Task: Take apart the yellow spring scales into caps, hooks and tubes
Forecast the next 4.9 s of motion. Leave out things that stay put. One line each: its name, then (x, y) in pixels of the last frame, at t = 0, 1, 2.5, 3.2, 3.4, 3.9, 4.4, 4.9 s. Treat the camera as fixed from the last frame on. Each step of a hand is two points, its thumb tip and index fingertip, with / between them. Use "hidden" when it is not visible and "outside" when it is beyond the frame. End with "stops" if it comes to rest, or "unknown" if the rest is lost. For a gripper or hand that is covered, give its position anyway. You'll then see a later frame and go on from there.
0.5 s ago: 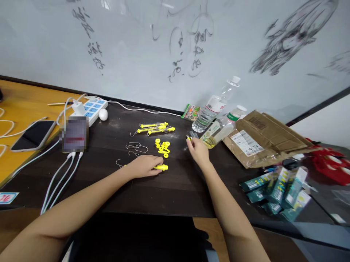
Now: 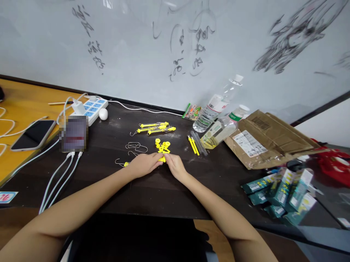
right hand: (165, 154)/(165, 164) (164, 155)/(166, 164) (165, 158)/(162, 154) (165, 157)/(166, 160) (165, 155)/(166, 163) (163, 158)/(164, 157) (163, 156)/(166, 161) (164, 155)/(166, 162)

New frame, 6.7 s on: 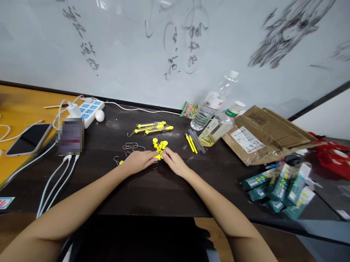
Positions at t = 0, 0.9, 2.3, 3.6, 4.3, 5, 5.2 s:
small yellow nut: hidden hidden (163, 156) hidden (164, 157) (170, 150) (171, 149)
right hand: (162, 154)/(164, 159) (162, 155)/(165, 160) (161, 156)/(164, 158) (162, 156)/(163, 158) (162, 159)/(164, 157) (168, 152)/(170, 150) (170, 151)/(170, 149)

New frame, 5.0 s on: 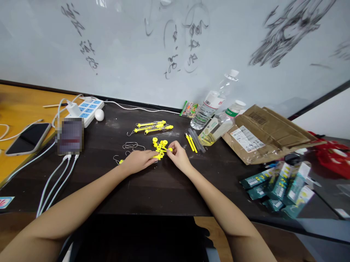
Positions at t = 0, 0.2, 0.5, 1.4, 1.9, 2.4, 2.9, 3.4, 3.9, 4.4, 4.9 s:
yellow end cap: (157, 157) (157, 157) (157, 157) (157, 151) (160, 154) (160, 150) (162, 153) (159, 151) (158, 150) (160, 152) (160, 155)
left hand: (157, 159)/(158, 155) (157, 160)/(158, 155) (157, 160)/(159, 155) (155, 156)/(156, 150) (157, 158)/(159, 151) (151, 153)/(158, 145) (160, 159)/(163, 150) (156, 156)/(159, 148) (156, 155)/(158, 149) (159, 155)/(159, 155) (160, 159)/(154, 162)
right hand: (168, 151)/(170, 150) (170, 151)/(170, 149) (171, 151)/(168, 145) (159, 156)/(163, 158) (162, 156)/(163, 159) (159, 154)/(161, 155) (161, 155)/(160, 153) (158, 154)/(157, 160) (159, 158)/(161, 163) (161, 154)/(163, 153) (160, 156)/(160, 155)

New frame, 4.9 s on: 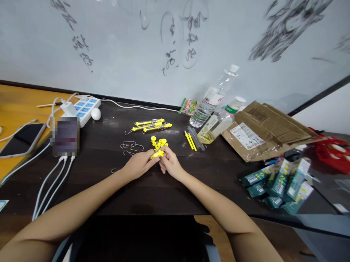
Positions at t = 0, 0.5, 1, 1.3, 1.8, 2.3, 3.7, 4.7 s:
yellow end cap: (158, 154) (157, 155) (157, 158) (155, 160) (155, 159) (155, 160) (159, 163) (157, 163)
left hand: (158, 158)/(153, 161) (157, 160)/(151, 160) (158, 159)/(152, 165) (158, 163)/(151, 164) (157, 162)/(150, 162) (158, 163)/(151, 162) (158, 167)/(154, 163) (156, 167)/(157, 163)
right hand: (158, 155)/(158, 154) (158, 157)/(156, 154) (159, 157)/(156, 158) (158, 159)/(156, 160) (157, 157)/(154, 158) (157, 158)/(153, 158) (143, 143)/(137, 139) (158, 168)/(161, 163)

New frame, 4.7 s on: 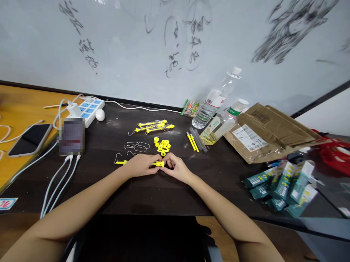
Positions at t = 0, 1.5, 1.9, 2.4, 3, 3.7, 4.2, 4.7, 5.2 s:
yellow spring scale: (141, 164) (137, 161) (133, 163) stops
yellow end cap: (160, 164) (166, 158) (167, 158) (167, 157) (166, 158) (165, 161) (167, 159) stops
left hand: (159, 168)/(160, 163) (157, 163)/(160, 158) (157, 164)/(159, 159) (165, 182)/(160, 181) (165, 185)/(161, 182) (165, 188)/(160, 184) (165, 185)/(158, 182) stops
right hand: (161, 168)/(164, 163) (166, 161)/(168, 157) (167, 159)/(169, 157) (167, 159)/(169, 156) (166, 160)/(169, 157) (165, 162)/(167, 159) (168, 160)/(169, 157) (169, 166)/(168, 164) (169, 162)/(171, 162)

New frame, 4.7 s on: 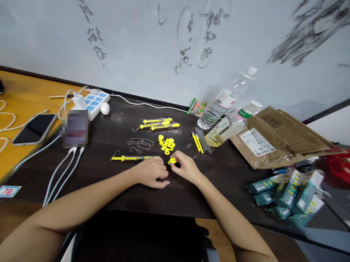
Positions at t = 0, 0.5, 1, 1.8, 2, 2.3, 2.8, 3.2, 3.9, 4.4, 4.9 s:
left hand: (169, 182)/(160, 179) (168, 183)/(160, 181) (169, 188)/(162, 185) (166, 162)/(164, 163) (166, 162)/(163, 163) (164, 161)/(162, 163) (162, 161)/(161, 163) (164, 160)/(164, 161) (163, 160)/(163, 163) (162, 159)/(161, 161) (162, 157)/(162, 158)
right hand: (173, 165)/(172, 163) (173, 161)/(175, 161) (172, 157)/(176, 158) (170, 158)/(174, 158) (170, 159)/(174, 158) (169, 160)/(173, 159) (168, 161)/(173, 159) (170, 158)/(174, 157) (169, 162)/(174, 159) (169, 159)/(175, 158) (171, 163)/(173, 163)

